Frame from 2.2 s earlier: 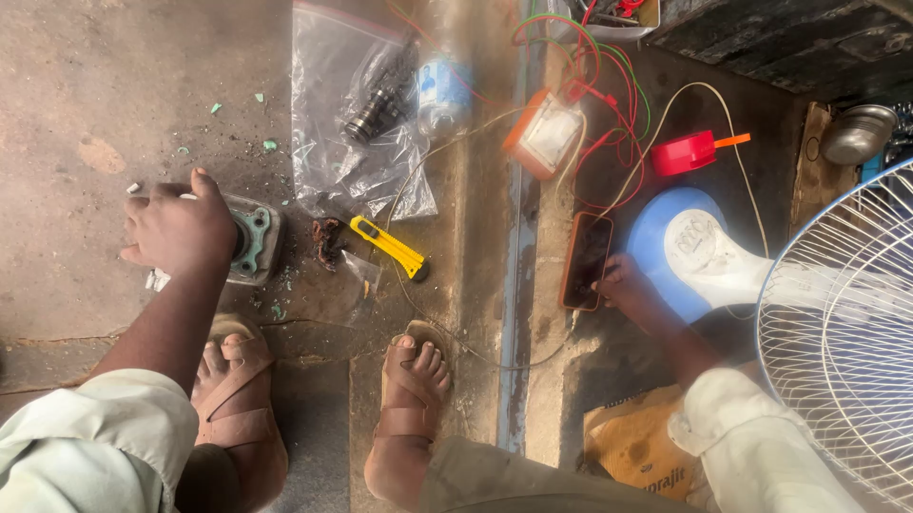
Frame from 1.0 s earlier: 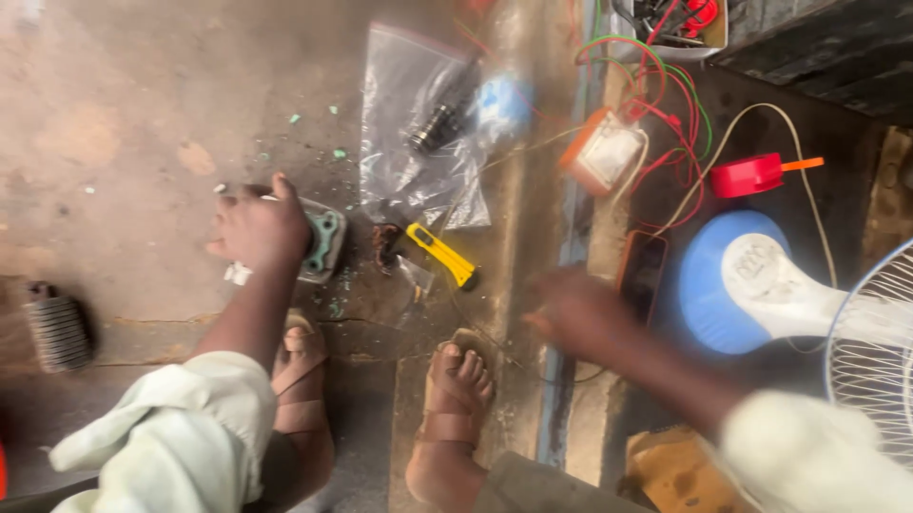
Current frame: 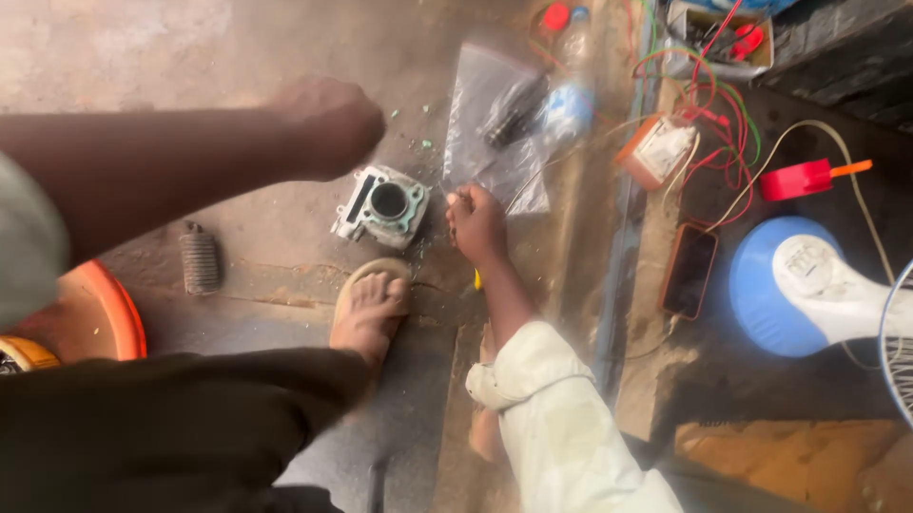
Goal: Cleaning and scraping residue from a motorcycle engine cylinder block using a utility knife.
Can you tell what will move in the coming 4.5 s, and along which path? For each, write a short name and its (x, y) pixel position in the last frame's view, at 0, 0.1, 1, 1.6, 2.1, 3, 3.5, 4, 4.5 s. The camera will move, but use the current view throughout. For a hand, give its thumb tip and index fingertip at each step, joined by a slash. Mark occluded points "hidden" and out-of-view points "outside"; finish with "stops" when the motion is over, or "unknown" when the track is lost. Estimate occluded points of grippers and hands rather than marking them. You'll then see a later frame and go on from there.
yellow utility knife: (476, 274) (480, 290) (467, 268) (450, 247) (448, 255) (486, 299) (493, 305) (491, 294) (485, 304)
metal engine cylinder block: (385, 205) (385, 205) (386, 233) (394, 234) stops
left hand: (359, 139)/(351, 149) (341, 171)/(304, 166) (382, 267)/(386, 186) (379, 247)/(389, 196) (374, 252)/(391, 197) (382, 242)/(388, 194) (381, 247)/(387, 197) (381, 246)/(387, 196) (372, 248)/(385, 195)
right hand: (450, 199)/(453, 197) (444, 207)/(447, 207) (418, 226)/(417, 209) (427, 235)/(428, 227) (426, 240)/(426, 231) (422, 231)/(418, 223) (421, 243)/(421, 238) (420, 234)/(417, 223) (416, 242)/(415, 235)

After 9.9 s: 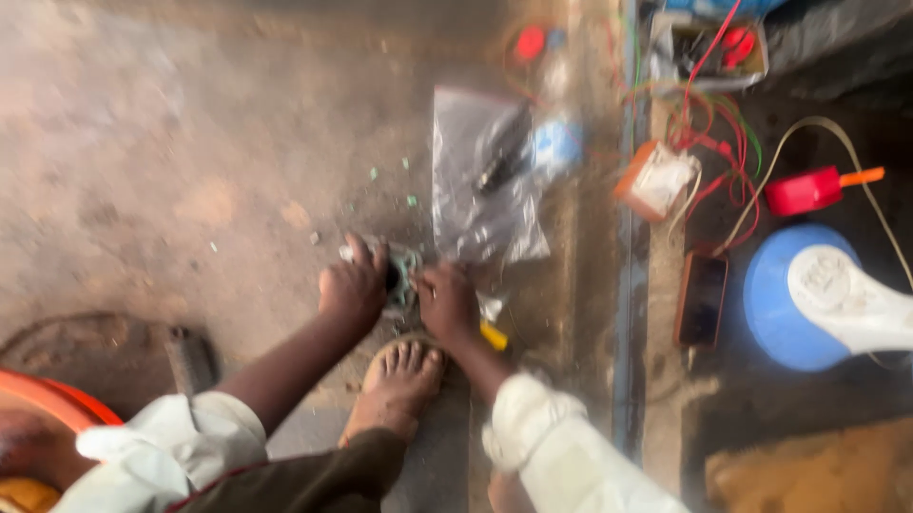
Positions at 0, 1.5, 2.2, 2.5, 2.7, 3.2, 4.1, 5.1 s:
yellow utility knife: (492, 333) (488, 334) (491, 318) (488, 321) (483, 323) (476, 331) (484, 337) (499, 315)

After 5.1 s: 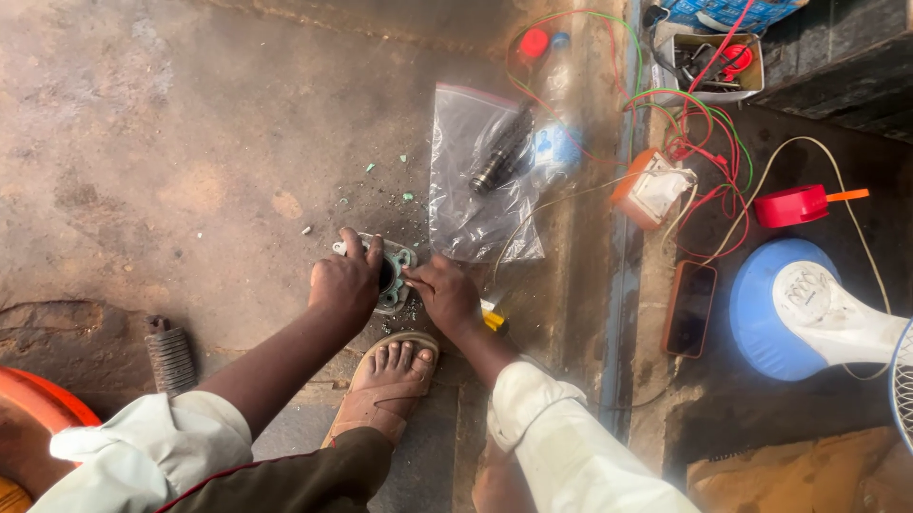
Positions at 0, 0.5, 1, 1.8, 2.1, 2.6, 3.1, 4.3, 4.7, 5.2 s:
yellow utility knife: (491, 318) (458, 348) (523, 326) (496, 246) (490, 258) (488, 254) (489, 235) (475, 251) (487, 249) (490, 239)
left hand: (366, 277)/(376, 232) (365, 276)/(385, 230) (366, 281)/(393, 238) (381, 321)/(399, 234) (381, 319)/(398, 230) (385, 309)/(400, 230) (382, 304)/(401, 226) (376, 295)/(401, 224) stops
right hand: (409, 277)/(409, 269) (438, 291)/(443, 274) (488, 288)/(471, 260) (428, 274)/(436, 267) (424, 275)/(432, 272) (422, 275)/(430, 273) (428, 264)/(437, 267) (416, 277)/(426, 276) (423, 272)/(430, 273) (423, 272)/(432, 273)

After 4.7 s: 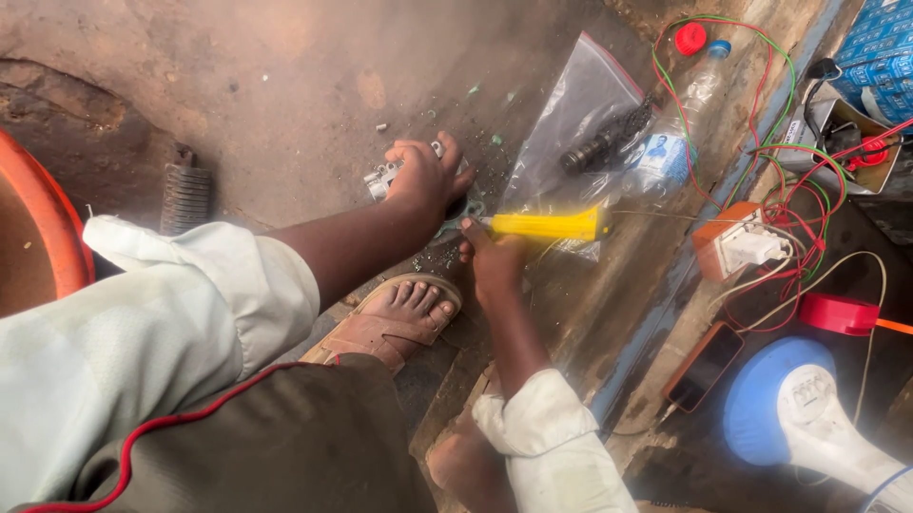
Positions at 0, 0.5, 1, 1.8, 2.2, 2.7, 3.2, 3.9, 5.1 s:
left hand: (419, 219)/(470, 159) (416, 223)/(468, 160) (420, 219)/(469, 161) (415, 227)/(466, 160) (419, 224)/(465, 160) (417, 241)/(471, 164) (414, 237)/(470, 160) (408, 243)/(466, 157) (402, 245)/(464, 157)

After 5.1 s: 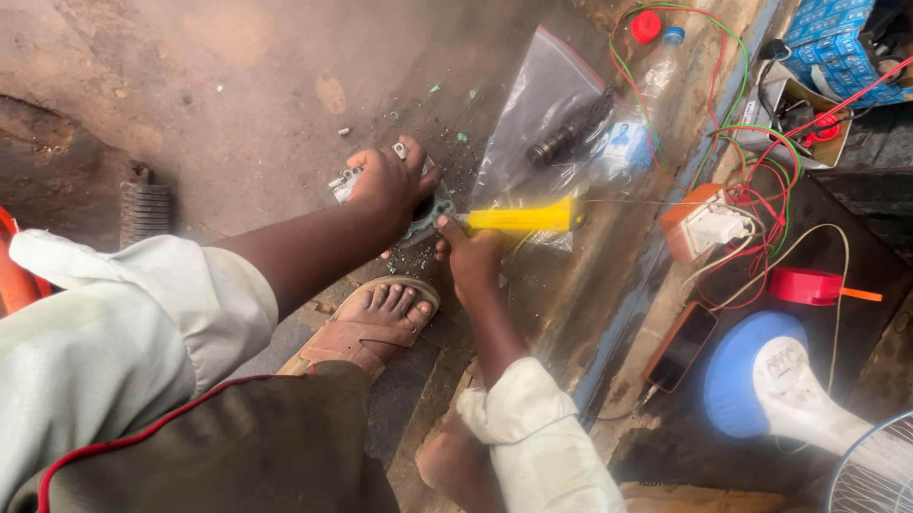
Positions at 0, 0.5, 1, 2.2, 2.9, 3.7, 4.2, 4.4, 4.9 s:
yellow utility knife: (519, 218) (512, 214) (503, 210) (518, 219) (509, 219) (526, 214) (522, 210) (528, 205) (538, 228)
left hand: (381, 252)/(437, 162) (389, 246)/(434, 162) (378, 237)/(426, 166) (380, 236)/(417, 169) (382, 235)/(420, 171) (381, 225)/(415, 169) (381, 225)/(415, 170) (379, 222)/(415, 169) (382, 232)/(413, 167)
right hand: (440, 219)/(444, 226) (434, 224)/(438, 234) (432, 227)/(436, 241) (442, 225)/(443, 234) (433, 227)/(435, 235) (441, 223)/(446, 234) (442, 219)/(445, 228) (446, 221)/(450, 228) (456, 235)/(456, 225)

